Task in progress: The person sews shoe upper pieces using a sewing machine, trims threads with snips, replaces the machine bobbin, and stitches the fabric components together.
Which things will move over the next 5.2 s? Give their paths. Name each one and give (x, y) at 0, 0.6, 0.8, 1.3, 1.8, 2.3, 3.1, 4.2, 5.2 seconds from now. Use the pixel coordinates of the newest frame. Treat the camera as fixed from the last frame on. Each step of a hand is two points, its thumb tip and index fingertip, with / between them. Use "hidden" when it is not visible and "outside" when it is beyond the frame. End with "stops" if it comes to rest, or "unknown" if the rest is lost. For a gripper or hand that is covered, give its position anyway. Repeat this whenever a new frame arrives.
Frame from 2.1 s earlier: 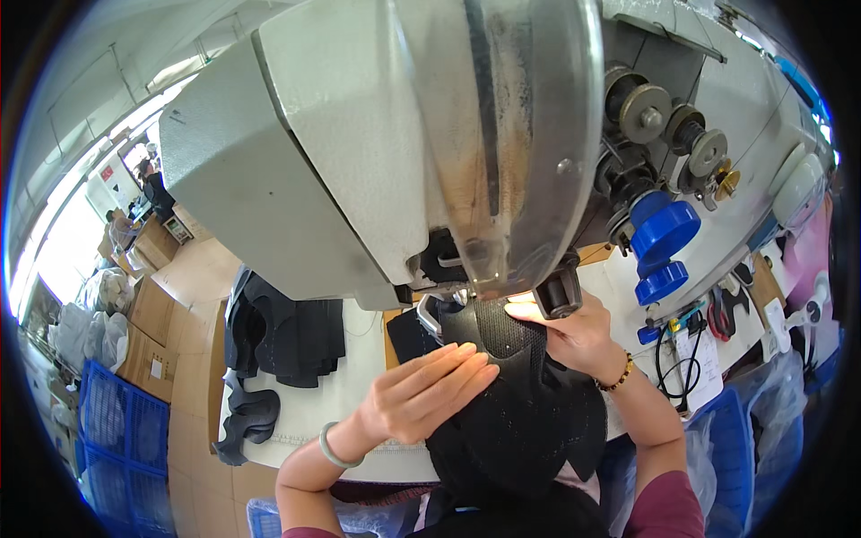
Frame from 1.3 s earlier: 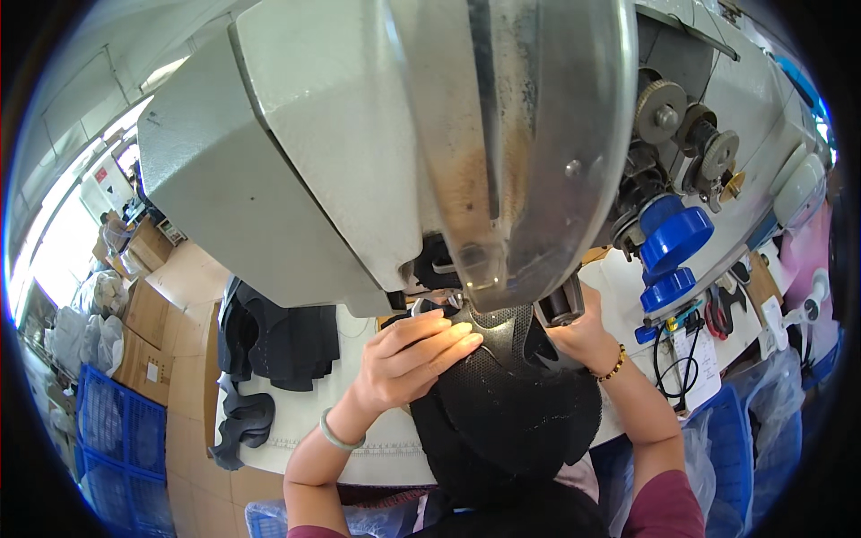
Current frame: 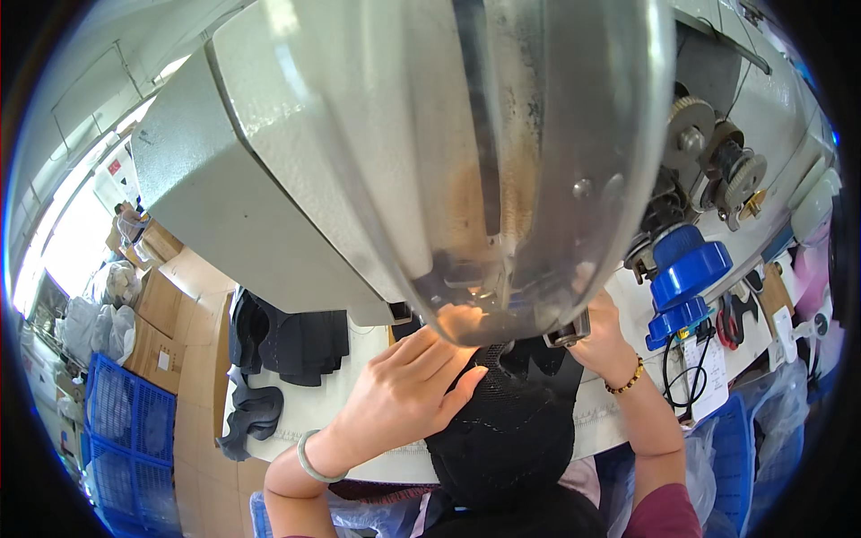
black mesh shoe upper: (511, 366) (504, 365) (499, 352) (498, 342) (499, 333) (515, 345) (488, 344) (488, 353) (495, 344)
left hand: (477, 372)/(462, 359) (471, 369)/(454, 365) (459, 364)/(461, 340) (436, 330)/(448, 308) (439, 325)/(449, 306) (428, 321)/(444, 308) (445, 364)/(464, 329) (460, 365)/(469, 353) (481, 356)/(485, 331)
right hand: (544, 319)/(543, 303) (556, 339)/(538, 322) (546, 343)/(530, 332) (539, 356)/(517, 333) (537, 353)/(523, 333) (471, 467)/(472, 392) (544, 335)/(496, 312) (538, 329)/(524, 314) (524, 358)/(505, 333)

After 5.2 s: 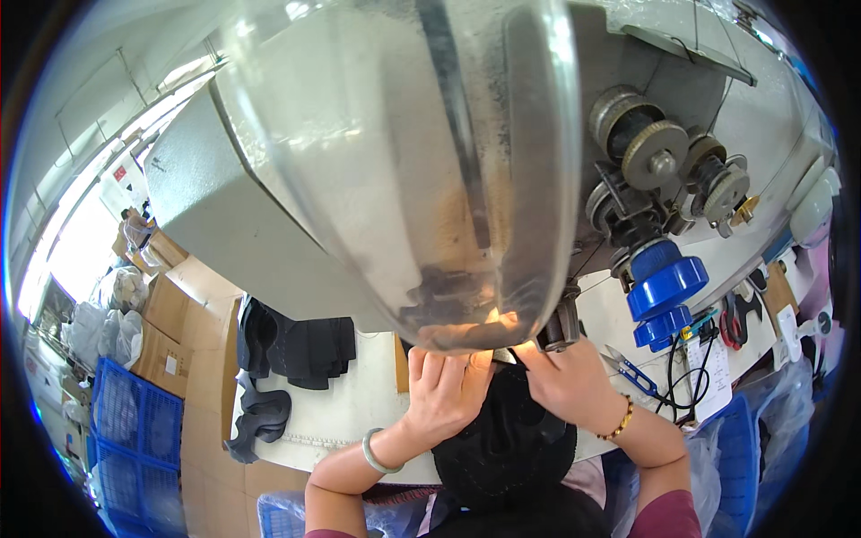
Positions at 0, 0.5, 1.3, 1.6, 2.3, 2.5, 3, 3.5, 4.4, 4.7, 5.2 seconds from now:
black mesh shoe upper: (495, 350) (514, 356) (501, 366) (495, 375) (489, 367) (486, 364) (505, 364) (521, 392) (479, 417) (466, 420) (481, 392)
dark gray curved overlay piece: (261, 412) (261, 412) (261, 412) (261, 412) (261, 412) (261, 412) (261, 412) (261, 412) (263, 407) (213, 408) (478, 461)
left hand: (483, 361)/(485, 337) (475, 352)/(485, 339) (461, 355)/(476, 346) (460, 351)/(476, 344) (443, 352)/(466, 330) (448, 357)/(485, 337) (428, 353)/(471, 330) (429, 386)/(432, 370) (246, 384)/(244, 393) (201, 392)/(215, 400) (471, 406)/(457, 417)
right hand: (524, 362)/(505, 338) (528, 340)/(525, 316) (512, 351)/(507, 333) (504, 366)/(495, 339) (500, 373)/(513, 380) (516, 361)/(512, 365) (563, 243)/(578, 231) (617, 454)/(599, 415) (504, 414)/(501, 368) (498, 396)/(497, 377) (491, 375)/(489, 347)

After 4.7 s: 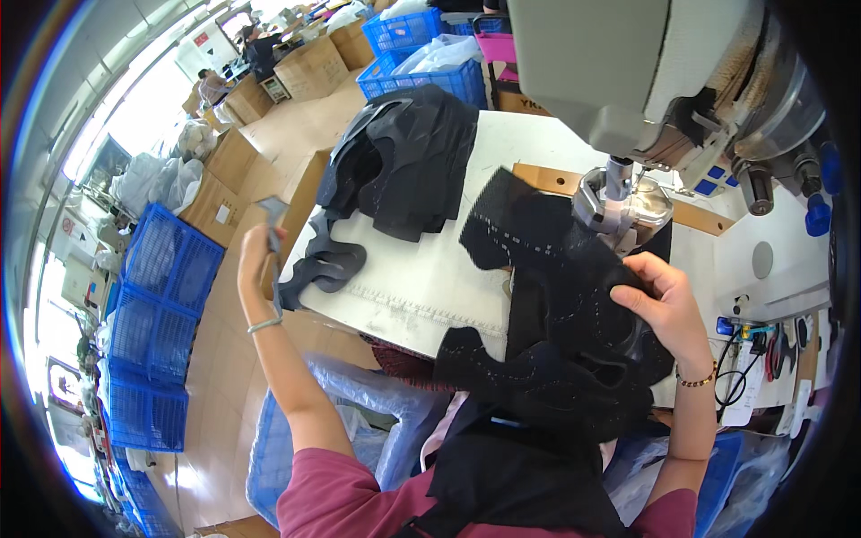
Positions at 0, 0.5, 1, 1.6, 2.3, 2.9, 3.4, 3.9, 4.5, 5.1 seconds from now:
black mesh shoe upper: (572, 309) (600, 282) (636, 302) (625, 260) (624, 261) (635, 244) (635, 240) (641, 243) (636, 245) (630, 262)
dark gray curved overlay piece: (274, 242) (573, 356) (642, 289) (648, 271) (648, 275) (648, 269) (639, 267) (654, 247) (653, 249) (641, 271)
left hand: (266, 224)/(278, 236) (585, 294)/(566, 302) (595, 300)/(628, 224) (590, 241)/(583, 214) (585, 235)/(569, 217) (585, 246)/(568, 176) (594, 232)/(598, 186) (613, 228)/(617, 213) (616, 235)/(620, 214) (603, 234)/(612, 215)
right hand: (614, 294)/(615, 276) (618, 267)/(618, 242) (643, 290)/(643, 268) (644, 298)/(639, 300) (635, 306)/(643, 301) (645, 300)/(662, 287) (640, 297)/(645, 282) (659, 259)/(666, 255) (656, 250)/(669, 247) (640, 269)/(655, 236)

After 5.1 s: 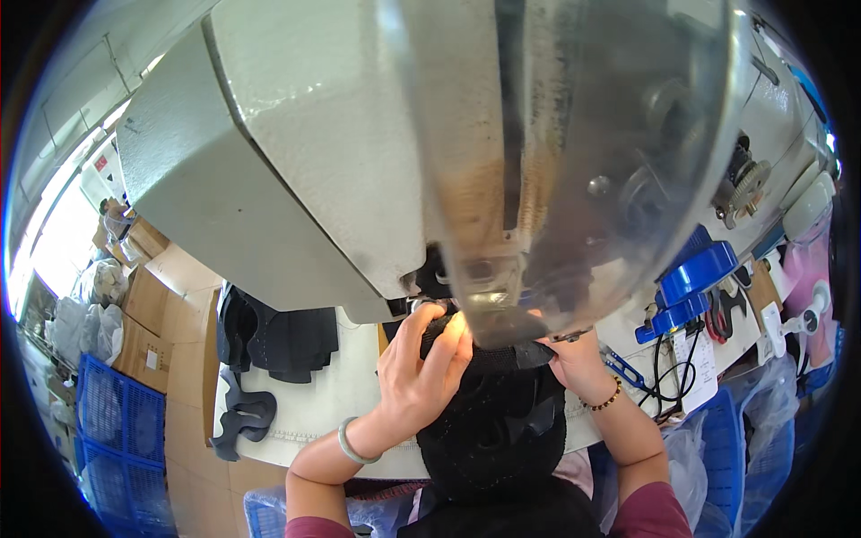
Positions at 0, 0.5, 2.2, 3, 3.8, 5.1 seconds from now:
black mesh shoe upper: (500, 347) (488, 346) (531, 362) (504, 367) (507, 372) (486, 384)
dark gray curved overlay piece: (511, 356) (504, 349) (503, 358) (501, 367) stops
left hand: (458, 338)/(455, 324) (427, 348)/(434, 328) (553, 399)/(545, 400) (441, 358)/(443, 388) (429, 343)/(429, 376) (470, 394)/(472, 347)
right hand: (520, 342)/(526, 302) (512, 335)/(516, 304) (561, 348)/(553, 314) (556, 377)/(548, 360) (545, 382)/(545, 369) (493, 371)/(493, 364)

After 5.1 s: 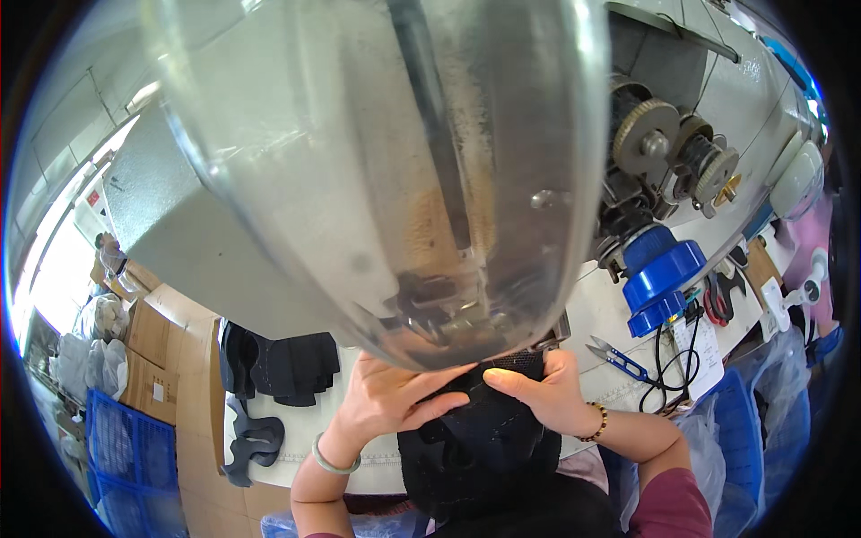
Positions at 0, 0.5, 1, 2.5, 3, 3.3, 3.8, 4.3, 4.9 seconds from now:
black mesh shoe upper: (484, 393) (470, 387) (470, 372) (481, 368) (476, 357) (480, 344) (443, 327) stops
dark gray curved overlay piece: (491, 377) (476, 367) (465, 355) (385, 355) (384, 350) (391, 345) (397, 322) (416, 325) (410, 318)
blue-handled thread snips: (620, 360) (620, 360) (620, 360) (620, 360) (620, 360) (620, 360) (620, 360) (614, 354) (519, 387)
curved metal bobbin cover: hidden hidden hidden hidden hidden hidden (494, 313) (538, 311) (538, 311)
left hand: (469, 404)/(467, 358) (450, 392)/(446, 347) (430, 367)/(445, 344) (437, 379)/(443, 348) (443, 363)/(446, 337) (493, 404)/(460, 348) (435, 323)/(423, 342) stops
right hand: (490, 380)/(489, 372) (466, 363)/(460, 352) (461, 351)/(463, 352) (484, 347)/(483, 365) (486, 344)/(486, 357) (513, 315)/(502, 334) (475, 343)/(476, 277) (621, 377)/(630, 353) (518, 396)/(511, 382)

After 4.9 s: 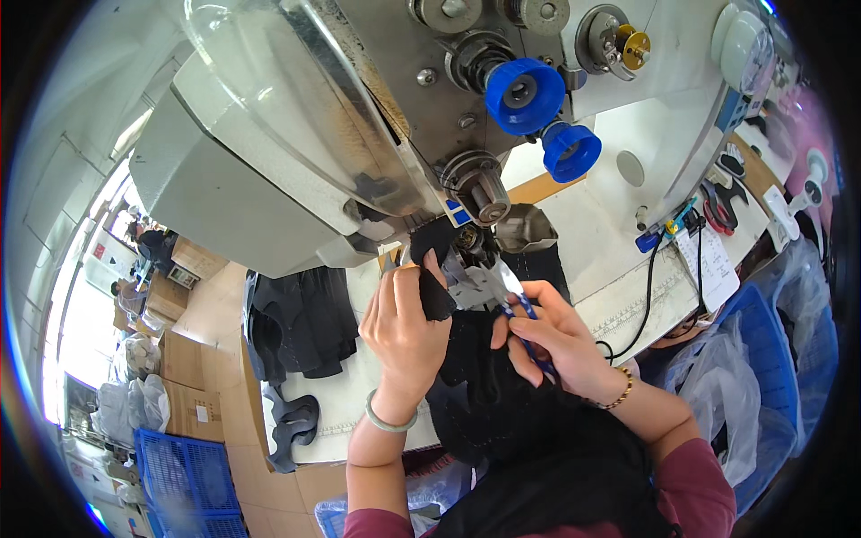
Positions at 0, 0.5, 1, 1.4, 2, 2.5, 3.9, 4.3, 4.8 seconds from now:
black mesh shoe upper: (433, 262) (434, 266) (434, 264) (438, 265) (433, 266) (469, 263) (479, 239) (471, 236) (448, 245)
dark gray curved overlay piece: (402, 258) (388, 269) (388, 267) (389, 268) (386, 270) (388, 291) (518, 239) (508, 235) (478, 247)
blue-handled thread snips: (522, 312) (505, 302) (497, 293) (492, 285) (498, 299) (559, 250) (505, 298) (516, 309) (490, 327)
curved metal bobbin cover: hidden hidden hidden hidden hidden hidden (410, 282) (381, 309) (381, 309)
left hand: (429, 262)/(415, 279) (427, 261)/(416, 278) (430, 263)/(417, 276) (430, 262)/(420, 280) (426, 267)/(415, 281) (447, 285)/(437, 284) (456, 285)/(425, 248) (397, 248)/(388, 234) (391, 243)/(379, 242)
right hand: (517, 316)/(509, 305) (511, 275)/(467, 292) (501, 275)/(464, 289) (499, 270)/(465, 281) (493, 301)/(478, 316) (531, 252)/(518, 221) (477, 298)/(453, 266) (470, 321)/(477, 292) (452, 311)/(470, 331)

